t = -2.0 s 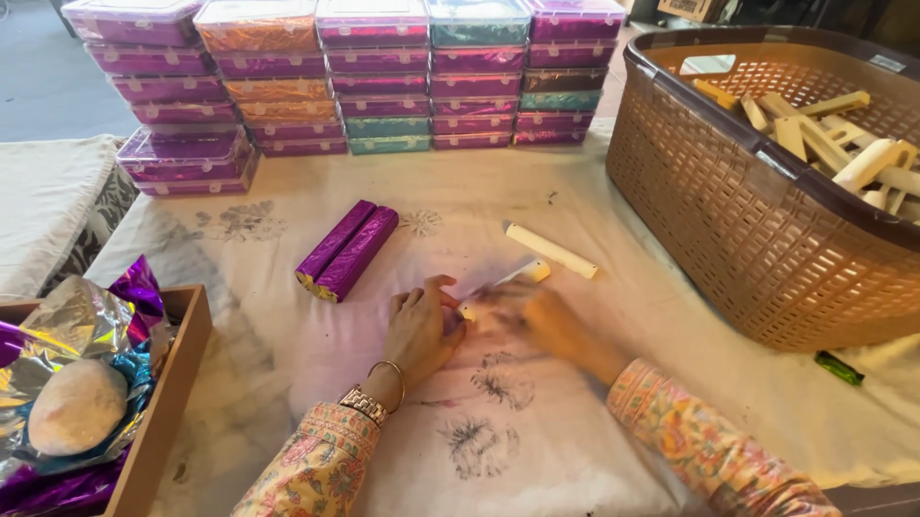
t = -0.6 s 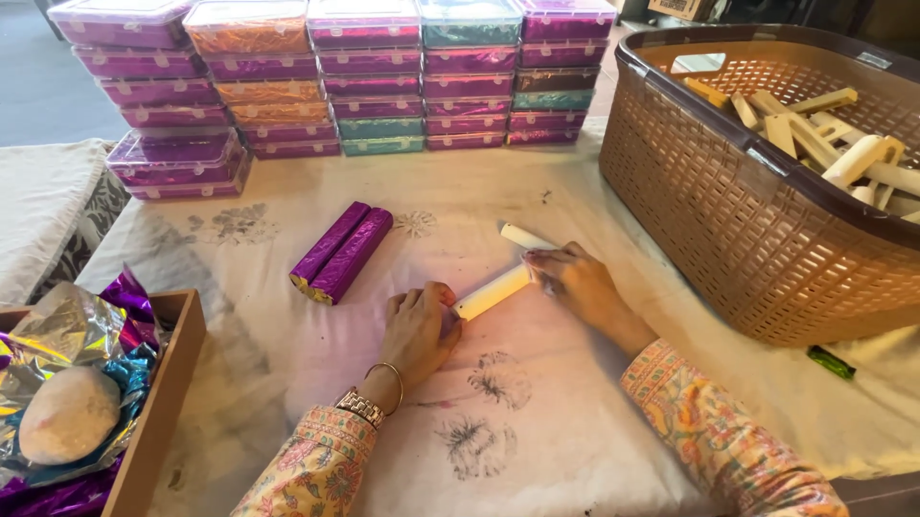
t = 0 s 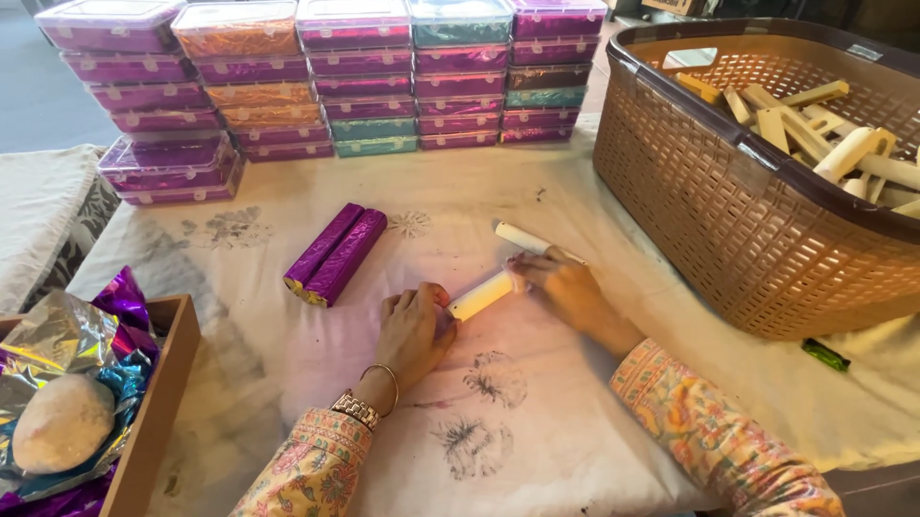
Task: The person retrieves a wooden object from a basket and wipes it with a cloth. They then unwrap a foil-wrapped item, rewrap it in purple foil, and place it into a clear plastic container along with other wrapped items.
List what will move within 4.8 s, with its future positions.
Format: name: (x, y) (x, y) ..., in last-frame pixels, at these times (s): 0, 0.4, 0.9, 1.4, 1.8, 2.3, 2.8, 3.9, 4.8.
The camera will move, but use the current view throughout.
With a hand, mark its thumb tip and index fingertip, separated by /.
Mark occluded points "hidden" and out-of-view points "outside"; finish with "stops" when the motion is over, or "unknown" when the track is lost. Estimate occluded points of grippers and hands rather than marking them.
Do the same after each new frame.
slotted wooden bar: (489, 293) (487, 293) (495, 287) (497, 292) (509, 287) (501, 290) (506, 290) (496, 296) (498, 306)
smooth pale wooden bar: (532, 241) (532, 241) (532, 241) (532, 241) (532, 241) (532, 241) (532, 241) (542, 247) (500, 296)
pale pink cloth: (523, 270) (522, 272) (663, 262) (611, 248) (467, 302) (460, 307) (469, 302) (632, 258) (632, 258)
left hand: (454, 327)/(441, 297) (454, 326)/(442, 297) (454, 318)/(456, 297) (446, 308)/(442, 297) (458, 324)/(451, 296) (456, 327)/(443, 294) (457, 326)/(442, 291) (445, 315)/(436, 280) (447, 317)/(447, 291)
right hand: (527, 296)/(504, 271) (525, 296)/(501, 277) (606, 247)/(595, 229) (611, 265)/(609, 245) (499, 305)/(482, 292) (495, 315)/(478, 303) (503, 312)/(482, 299) (559, 265)/(552, 242) (531, 297)/(517, 280)

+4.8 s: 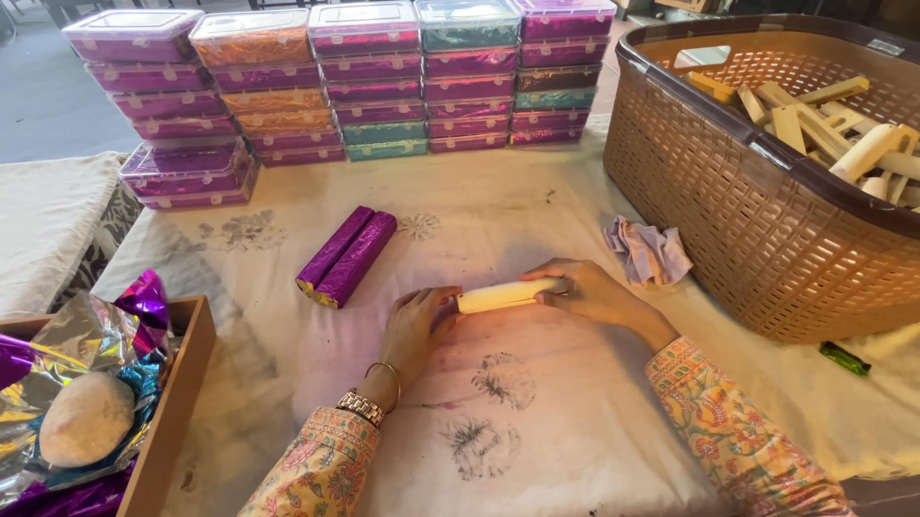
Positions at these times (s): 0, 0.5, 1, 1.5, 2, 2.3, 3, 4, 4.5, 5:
slotted wooden bar: (506, 304) (504, 305) (507, 304) (508, 303) (503, 306) (495, 304) (485, 295) stops
purple and silver foil sheet: (78, 342) (78, 342) (78, 342) (78, 342) (78, 342) (78, 342) (73, 350) (45, 339) outside outside
left hand: (456, 316)/(456, 290) (453, 314)/(452, 291) (454, 317)/(450, 282) (457, 315)/(449, 278) (448, 295)/(434, 263) (198, 219)/(173, 221) (73, 345)/(57, 315) (37, 349)/(36, 336) outside outside
right hand: (540, 296)/(526, 279) (540, 302)/(526, 277) (545, 309)/(530, 272) (544, 308)/(529, 270) (544, 299)/(528, 262) (533, 292)/(520, 258) (519, 292)/(510, 245) (25, 475)/(17, 393) (48, 478)/(24, 393) (56, 452)/(50, 382)

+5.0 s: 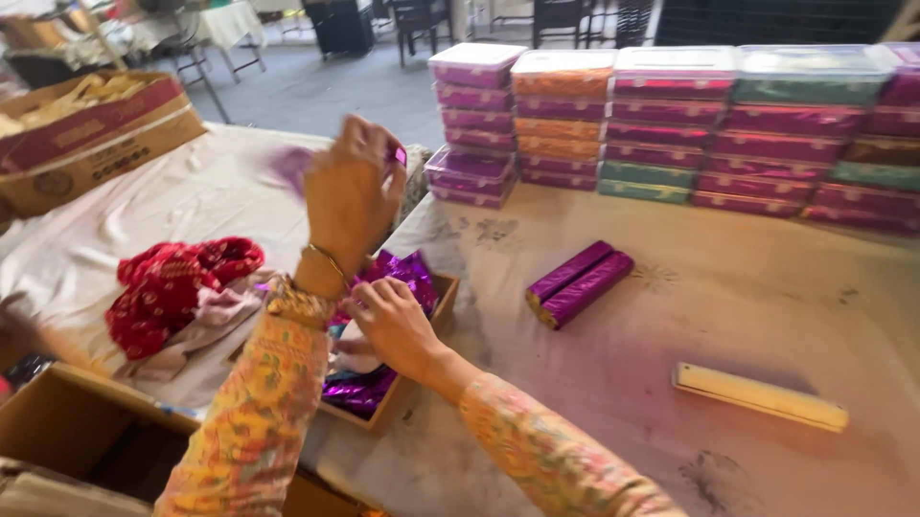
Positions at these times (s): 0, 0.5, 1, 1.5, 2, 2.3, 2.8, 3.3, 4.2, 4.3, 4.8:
slotted wooden bar: (759, 404) (759, 404) (759, 404) (759, 404) (759, 404) hidden hidden hidden (792, 406) (791, 407) (818, 409)
smooth pale wooden bar: (759, 393) (759, 393) (759, 393) (759, 393) (759, 393) hidden hidden hidden (794, 397) (791, 398) (816, 396)
purple and silver foil sheet: (305, 169) (644, 290) (764, 398) (770, 373) (781, 353) (748, 374) (761, 345) (750, 357) (713, 331) (710, 341) (678, 345)
left hand: (396, 161)/(390, 150) (772, 341)/(777, 320) (763, 306)/(776, 298) (770, 316)/(780, 315) (741, 291)/(738, 285) (720, 289)/(723, 267) (783, 425)/(769, 367) (741, 381)/(733, 327) (709, 376)/(701, 318) (703, 374)/(699, 321) (723, 406)/(724, 372)
right hand: (351, 359)/(363, 308) (725, 372)/(759, 334) (842, 423)/(781, 372) (836, 402)/(813, 354) (850, 386)/(839, 374) (841, 372)/(828, 354) (836, 331)/(844, 299) (830, 384)/(829, 319) (802, 420)/(792, 381) (803, 425)/(788, 382) (868, 445)/(856, 400)

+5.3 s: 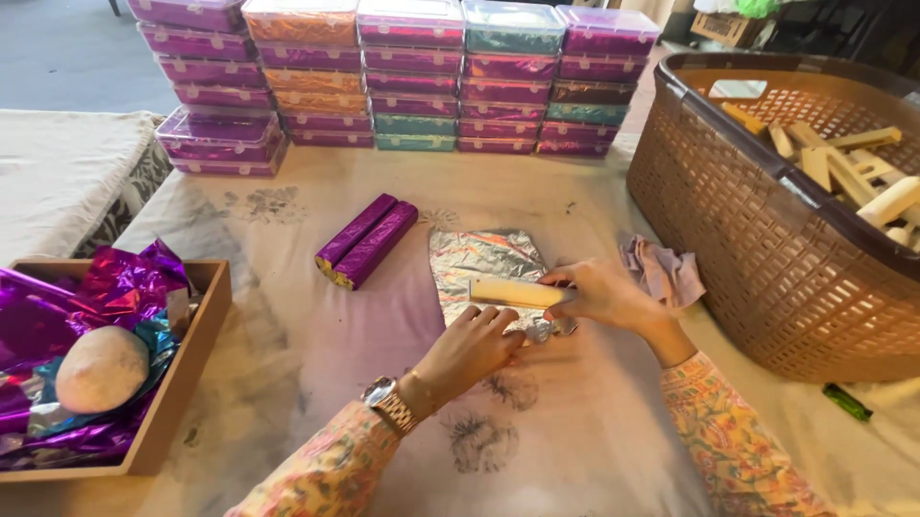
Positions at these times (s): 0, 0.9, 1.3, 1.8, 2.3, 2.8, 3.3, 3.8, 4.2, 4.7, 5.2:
slotted wooden bar: (517, 302) (508, 333) (516, 327) (514, 327) hidden hidden hidden hidden hidden hidden hidden
smooth pale wooden bar: (517, 292) (509, 320) (513, 318) (513, 316) (516, 315) hidden hidden hidden hidden hidden hidden
purple and silver foil sheet: (489, 270) (484, 279) (481, 278) (483, 283) (489, 282) (492, 291) (497, 288) (496, 292) (494, 299) stops
left hand: (510, 362)/(514, 338) (485, 335)/(484, 303) (497, 349)/(496, 327) (486, 346)/(487, 336) (487, 330)/(483, 317) (484, 322)/(473, 298) (486, 327)/(487, 313) (489, 336)/(488, 307) (483, 334)/(475, 298) (482, 334)/(474, 311) (481, 347)/(476, 302)
right hand: (550, 316)/(545, 282) (532, 340)/(521, 314) (533, 337)/(522, 309) (534, 334)/(519, 302) (531, 340)/(517, 307) (531, 328)/(524, 311) (533, 322)/(520, 308) (527, 320)/(525, 309) (530, 339)/(516, 307) stops

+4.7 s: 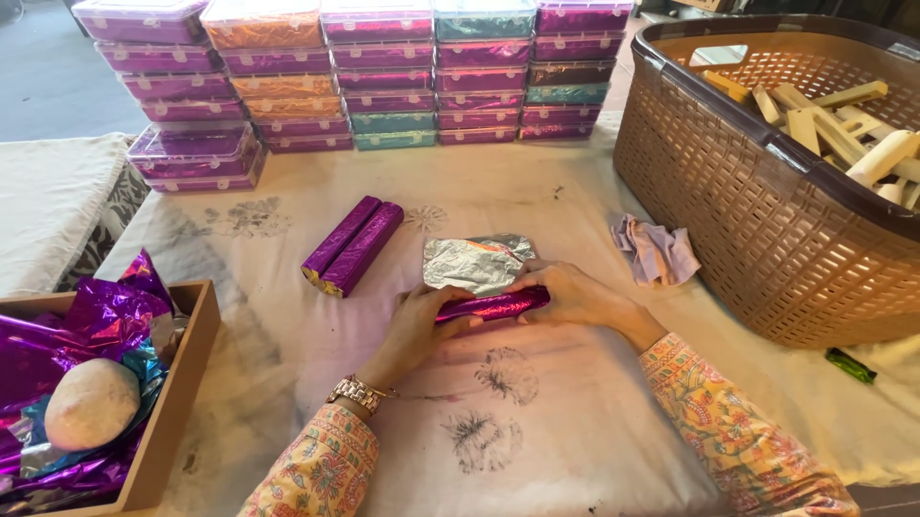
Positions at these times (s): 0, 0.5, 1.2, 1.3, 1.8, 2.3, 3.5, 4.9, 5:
left hand: (474, 321)/(465, 298) (474, 335)/(466, 289) (467, 317)/(453, 293) (468, 319)/(455, 283) (469, 326)/(451, 280) (464, 314)/(452, 297) (462, 313)/(449, 298) (473, 318)/(456, 264) (474, 318)/(459, 266)
right hand: (523, 323)/(506, 293) (529, 324)/(511, 291) (529, 321)/(518, 293) (530, 322)/(519, 293) (535, 310)/(520, 283) (534, 306)/(517, 276) (532, 300)/(521, 272) (527, 314)/(514, 267) (527, 311)/(514, 252)

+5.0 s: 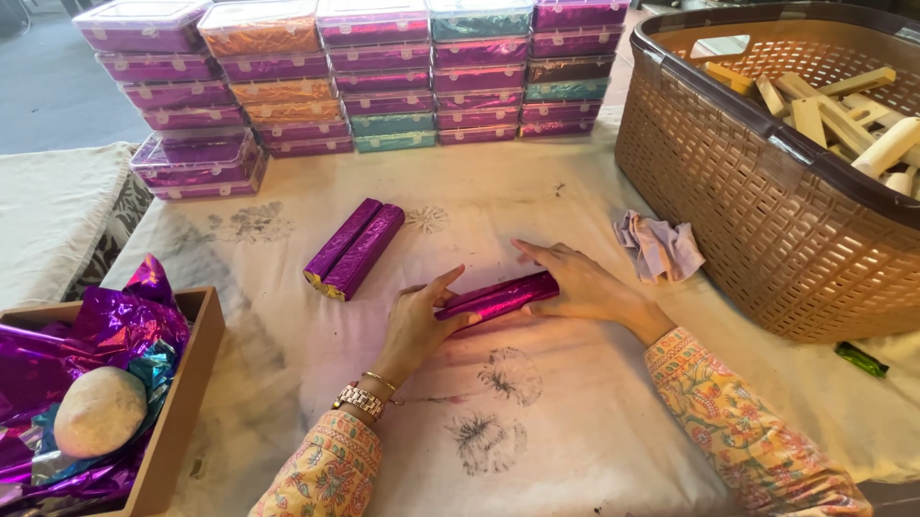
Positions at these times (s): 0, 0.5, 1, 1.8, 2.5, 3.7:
pale pink cloth: (660, 247) (660, 247) (660, 247) (660, 247) (660, 247) (519, 297)
purple and silver foil sheet: (497, 297) (499, 300) (490, 294) (396, 241) (394, 241) (375, 261)
left hand: (476, 318)/(460, 266) (469, 311)/(469, 301) (467, 320)/(460, 299) (387, 277)/(373, 266) (384, 272)/(365, 252) (463, 304)/(454, 275)
right hand: (529, 310)/(515, 251) (531, 304)/(520, 279) (521, 301)/(513, 272) (517, 309)/(510, 272) (517, 308)/(510, 272) (535, 273)/(520, 263)

